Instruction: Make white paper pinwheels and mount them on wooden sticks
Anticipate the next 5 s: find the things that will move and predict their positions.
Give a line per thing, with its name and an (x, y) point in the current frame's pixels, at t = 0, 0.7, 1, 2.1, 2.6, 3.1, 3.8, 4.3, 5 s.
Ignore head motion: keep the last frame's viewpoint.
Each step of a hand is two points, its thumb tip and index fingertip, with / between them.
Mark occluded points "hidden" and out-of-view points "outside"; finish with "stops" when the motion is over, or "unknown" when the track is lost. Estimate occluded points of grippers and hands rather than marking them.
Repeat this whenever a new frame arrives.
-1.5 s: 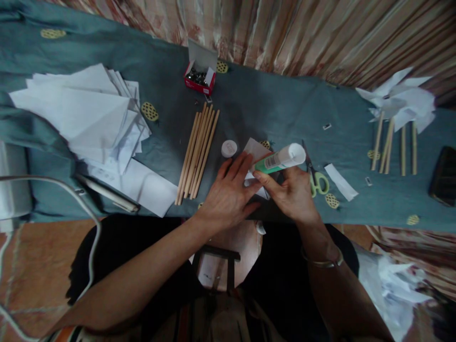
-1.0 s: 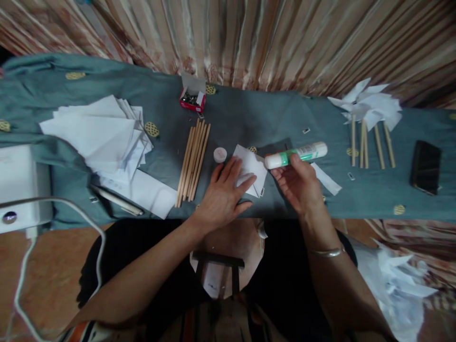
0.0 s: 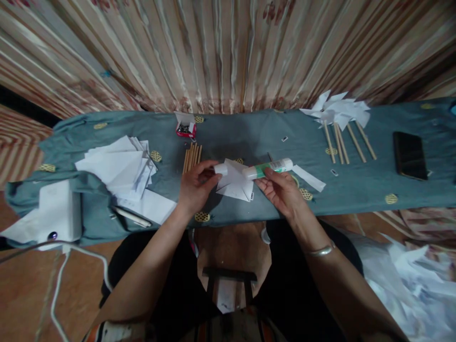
green and white glue stick: (269, 168) (262, 170) (259, 171) (179, 163) (177, 167) stops
white glue stick cap: (221, 169) (231, 177) (233, 178) (162, 176) (164, 183) stops
left hand: (221, 175)/(219, 164) (234, 185)/(229, 172) (234, 186)/(230, 174) (175, 174)/(171, 167) (228, 199)/(229, 192) (240, 198)/(239, 197) (240, 200)/(241, 194) (238, 197)/(243, 195) (237, 196)/(242, 195)
right hand: (264, 169)/(263, 170) (256, 172)/(257, 169) (254, 172)/(252, 173) (241, 182)/(241, 180) (251, 193)/(241, 189) (254, 192)/(242, 188) (244, 194)/(242, 195) (244, 193)/(244, 194) (249, 193)/(239, 188)

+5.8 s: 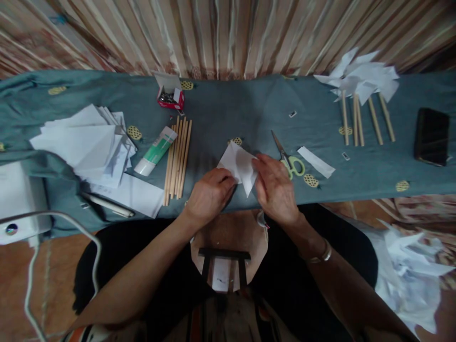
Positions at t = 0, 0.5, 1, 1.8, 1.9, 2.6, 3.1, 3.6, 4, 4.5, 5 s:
white pinwheel paper: (239, 167) (232, 168) (228, 169) (232, 175) (231, 176) (228, 175) stops
left hand: (234, 185)/(235, 184) (229, 184)/(232, 178) (237, 190)/(237, 185) (238, 195)/(237, 194) (238, 196)/(238, 190) (232, 199)/(234, 196) stops
right hand: (258, 177)/(247, 160) (257, 184)/(245, 176) (252, 186)/(240, 181) (245, 188)/(241, 190) (244, 187)/(240, 188) (238, 181)/(234, 184) (238, 180)/(235, 183) (238, 180)/(234, 181) (238, 180)/(232, 181) (237, 181)/(229, 181) (234, 188)/(225, 182)

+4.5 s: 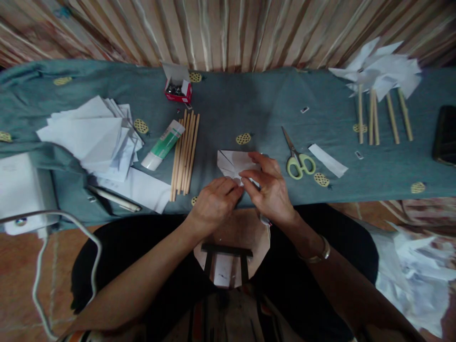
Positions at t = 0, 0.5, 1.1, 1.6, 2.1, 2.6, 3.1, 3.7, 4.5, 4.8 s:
left hand: (240, 193)/(241, 192) (240, 193)/(239, 192) (229, 179)/(233, 176) (245, 190)/(242, 189) (243, 196)/(243, 195) (244, 197)/(243, 195) (243, 197)/(241, 196) (245, 195)/(249, 188) stops
right hand: (245, 177)/(237, 177) (241, 184)/(232, 178) (264, 176)/(254, 166) (263, 185)/(252, 177) (256, 186)/(254, 186) (251, 180)/(250, 184) stops

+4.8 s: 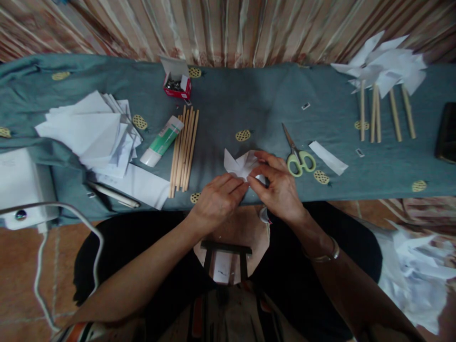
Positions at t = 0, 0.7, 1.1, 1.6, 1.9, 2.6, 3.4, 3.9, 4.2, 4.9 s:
left hand: (244, 192)/(248, 186) (245, 193)/(246, 189) (244, 190)/(245, 186) (229, 175)/(234, 171) (246, 190)/(245, 183) (243, 189)/(243, 189) (245, 194)/(245, 191) stops
right hand: (251, 176)/(249, 180) (250, 181)/(240, 178) (256, 181)/(242, 175) (265, 171)/(258, 159) (264, 173)/(257, 170) (260, 185)/(255, 181) (250, 179)/(249, 183) (250, 178)/(247, 182) (250, 178)/(248, 179) (250, 179)/(243, 179)

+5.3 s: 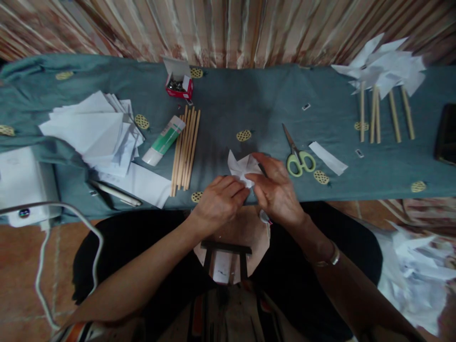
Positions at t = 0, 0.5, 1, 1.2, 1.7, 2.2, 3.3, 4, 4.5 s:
white pinwheel paper: (244, 170) (242, 171) (247, 173) (247, 171) (245, 172) (252, 157) (252, 162) stops
left hand: (247, 197)/(247, 195) (222, 172)/(228, 168) (226, 161)/(231, 158) (227, 160)/(232, 152) (227, 154)/(230, 138) (253, 163)/(244, 152) (259, 165)/(250, 162) (260, 170)/(253, 167) (259, 168)/(252, 166)
right hand: (253, 182)/(240, 181) (254, 183)/(240, 179) (266, 171)/(258, 159) (261, 167)/(265, 153) (256, 168)/(264, 147) (268, 156)/(277, 139) (255, 164)/(255, 159) (251, 165)/(251, 159) (253, 163)/(252, 158)

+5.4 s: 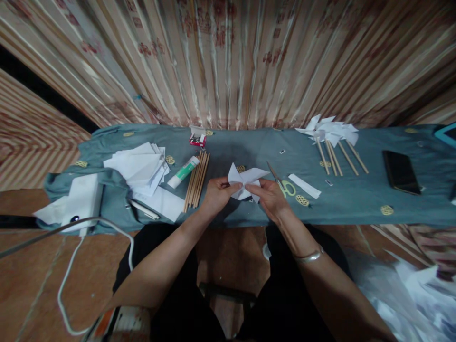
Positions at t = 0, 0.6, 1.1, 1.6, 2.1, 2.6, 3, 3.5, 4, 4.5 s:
white pinwheel paper: (245, 183) (245, 182) (245, 182) (244, 180) (246, 180) (246, 179) (244, 181) (241, 181) (202, 158) (143, 145)
left hand: (244, 185)/(242, 184) (248, 187)/(244, 186) (247, 186)/(245, 185) (246, 184)/(242, 183) (248, 182)/(242, 183) (248, 182)/(243, 182) (245, 182)/(242, 181) (243, 183)/(241, 184) (202, 158)/(201, 158) (145, 143)/(145, 144)
right hand: (244, 185)/(244, 184) (246, 182)/(247, 183) (245, 181)/(244, 181) (242, 182)/(243, 179) (246, 180)/(246, 178) (250, 180)/(252, 183) (247, 181)/(248, 183) (244, 182)/(245, 183) (239, 174)/(240, 176) (216, 167)/(214, 167)

